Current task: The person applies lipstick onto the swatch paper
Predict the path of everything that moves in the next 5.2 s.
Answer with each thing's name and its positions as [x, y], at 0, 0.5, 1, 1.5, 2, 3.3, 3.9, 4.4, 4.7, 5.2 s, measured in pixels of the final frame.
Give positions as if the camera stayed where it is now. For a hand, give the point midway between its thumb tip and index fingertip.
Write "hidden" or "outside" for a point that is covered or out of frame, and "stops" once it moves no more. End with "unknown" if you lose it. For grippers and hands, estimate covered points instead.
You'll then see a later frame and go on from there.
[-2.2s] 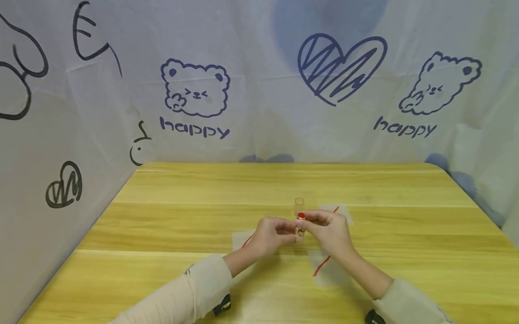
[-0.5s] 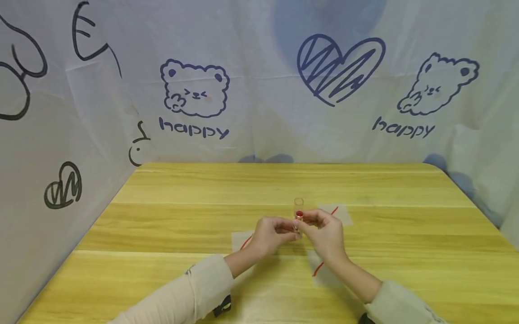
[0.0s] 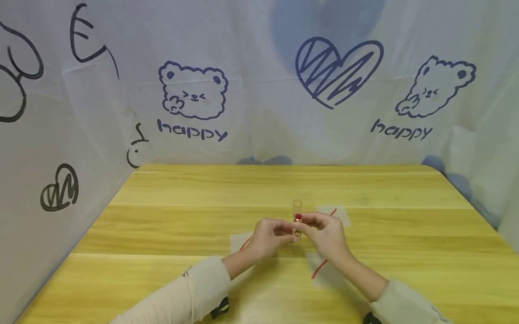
right hand: [291, 219] [292, 218] [293, 218] [295, 219] [293, 221] [295, 220] [291, 222] [291, 223] [295, 212] [296, 196]

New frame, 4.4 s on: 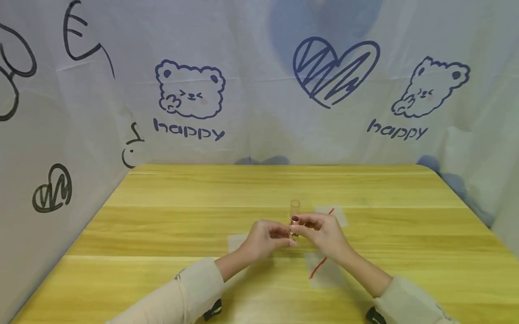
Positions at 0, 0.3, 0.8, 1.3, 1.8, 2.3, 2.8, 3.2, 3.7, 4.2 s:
clear lipstick cap: [294, 208] [294, 208] [294, 208] [294, 208] [295, 209] [302, 204] [308, 201] [306, 205] [304, 212] [300, 207]
right hand: [288, 222] [292, 211] [293, 196] [290, 205] [290, 210] [295, 207] [303, 203] [305, 207] [304, 209] [299, 202]

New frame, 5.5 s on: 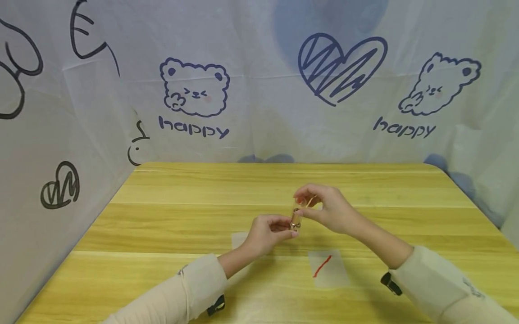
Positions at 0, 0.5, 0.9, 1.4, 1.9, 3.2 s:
red lipstick in gold tube: [296, 223] [296, 223] [295, 223] [292, 216] [291, 205] hidden
clear lipstick cap: [298, 214] [296, 215] [296, 216] [293, 210] [293, 200] hidden
left hand: [293, 225] [292, 225] [291, 225] [289, 218] [289, 208] unknown
right hand: [292, 203] [290, 207] [289, 209] [288, 202] [289, 193] unknown

